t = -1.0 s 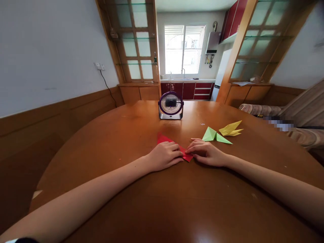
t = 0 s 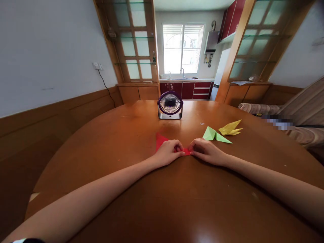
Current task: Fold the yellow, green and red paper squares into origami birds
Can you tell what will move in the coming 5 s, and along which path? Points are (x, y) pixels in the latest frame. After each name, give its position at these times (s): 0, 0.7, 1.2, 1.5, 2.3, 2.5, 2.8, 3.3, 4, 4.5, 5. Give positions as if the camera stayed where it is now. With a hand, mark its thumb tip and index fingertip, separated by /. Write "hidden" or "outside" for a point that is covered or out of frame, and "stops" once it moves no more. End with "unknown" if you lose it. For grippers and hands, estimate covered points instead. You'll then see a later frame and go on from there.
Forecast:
left hand: (184, 153)/(182, 151) (184, 152)/(188, 152) (182, 152)/(188, 151) (186, 154)/(188, 151) (175, 147)/(173, 138) (160, 138)/(156, 127) (164, 144)/(158, 135) (168, 147)/(161, 137) (177, 149)/(167, 135) (176, 159)/(168, 134) (175, 163)/(170, 132)
right hand: (191, 152)/(191, 152) (196, 158)/(186, 158) (194, 160)/(183, 157) (197, 160)/(189, 159) (203, 158)/(197, 159) (202, 158)/(197, 160) (199, 159)/(197, 160) (199, 160)/(193, 160) (191, 162)/(187, 163) (185, 145)/(181, 148) (176, 145)/(170, 147)

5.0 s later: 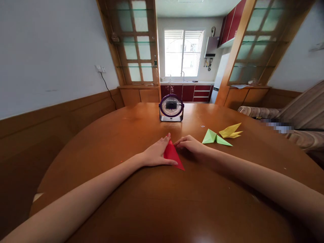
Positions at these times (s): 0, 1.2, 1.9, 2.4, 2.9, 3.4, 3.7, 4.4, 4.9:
red origami paper: (172, 155) (175, 149) (172, 152) (172, 144) (169, 136) (172, 143) (170, 144) (171, 144) (174, 153)
left hand: (177, 165)/(172, 134) (177, 144)/(174, 132) (173, 139)/(168, 132) (167, 139)/(165, 130) (173, 139)/(171, 136) (172, 145)/(173, 143) (170, 146)/(171, 144) (157, 127)/(163, 128) (168, 146)/(172, 146)
right hand: (178, 147)/(172, 149) (176, 141)/(181, 145) (172, 147)/(178, 150) (175, 141)/(179, 145) (177, 144)/(176, 145) (185, 145)/(181, 128) (184, 149)/(179, 136) (187, 148)/(180, 141) (191, 154)/(182, 149)

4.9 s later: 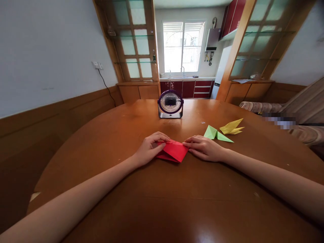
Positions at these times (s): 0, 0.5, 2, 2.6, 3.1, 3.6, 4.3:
left hand: (166, 144)/(171, 144) (164, 151)/(171, 153) (174, 155)/(177, 143) (172, 154)/(175, 140) (159, 152)/(164, 136) (171, 154)/(177, 142) (173, 155)/(175, 141)
right hand: (191, 151)/(181, 146) (190, 155)/(180, 150) (191, 152)/(190, 155) (189, 166)/(180, 165) (190, 165)/(180, 165) (189, 165)/(180, 164) (187, 176)/(179, 173)

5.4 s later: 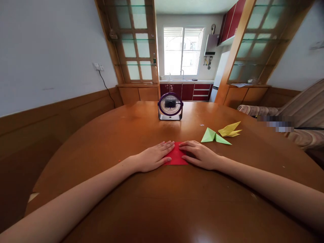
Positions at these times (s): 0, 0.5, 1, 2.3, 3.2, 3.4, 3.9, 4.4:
left hand: (171, 159)/(176, 146) (174, 159)/(178, 145) (178, 156)/(175, 143) (173, 152)/(169, 140) (170, 162)/(167, 141) (168, 162)/(170, 141) (165, 160)/(171, 152) (171, 166)/(174, 153)
right hand: (183, 158)/(177, 151) (180, 161)/(175, 144) (180, 161)/(176, 143) (181, 163)/(178, 142) (186, 164)/(174, 158) (186, 162)/(179, 160) (190, 155)/(185, 155) (189, 156)/(184, 154)

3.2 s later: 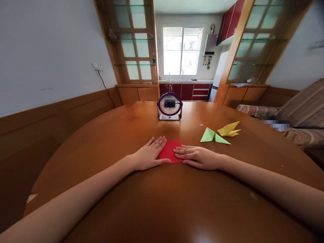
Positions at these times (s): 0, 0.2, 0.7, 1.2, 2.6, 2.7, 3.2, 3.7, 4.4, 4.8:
red origami paper: (171, 152) (171, 152) (174, 150) (175, 151) (174, 154) (175, 154) (176, 156) (177, 155) stops
left hand: (170, 161)/(167, 141) (167, 162)/(169, 141) (165, 160)/(170, 152) (170, 165)/(173, 153) (165, 151)/(162, 148) (164, 150)/(162, 147) (170, 153)/(177, 149) (175, 151)/(178, 143) unknown
right hand: (185, 163)/(173, 158) (186, 162)/(178, 160) (189, 155)/(184, 155) (189, 156)/(184, 154) (188, 148)/(189, 149) (188, 148)/(186, 148) (188, 149)/(183, 148) (187, 150)/(183, 148) (183, 160)/(173, 152) (186, 157)/(180, 154)

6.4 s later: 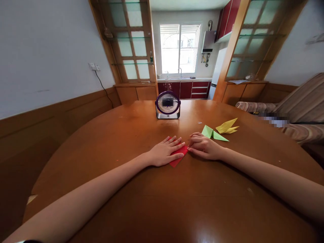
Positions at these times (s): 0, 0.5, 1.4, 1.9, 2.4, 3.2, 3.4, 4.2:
red origami paper: (177, 154) (175, 152) (175, 152) (172, 141) (172, 149) (175, 149) (175, 147) (173, 146)
left hand: (183, 155)/(184, 143) (175, 152)/(175, 138) (173, 146)/(173, 144) (174, 141)/(175, 134) (169, 147)/(172, 127) (166, 155)/(171, 153) (166, 154)/(171, 154) (164, 148)/(162, 147)
right hand: (191, 151)/(191, 155) (191, 146)/(194, 153) (187, 143)/(186, 143) (187, 145)/(180, 132) (184, 151)/(177, 147) (185, 161)/(184, 157) (187, 156)/(187, 156) (186, 150)/(194, 153)

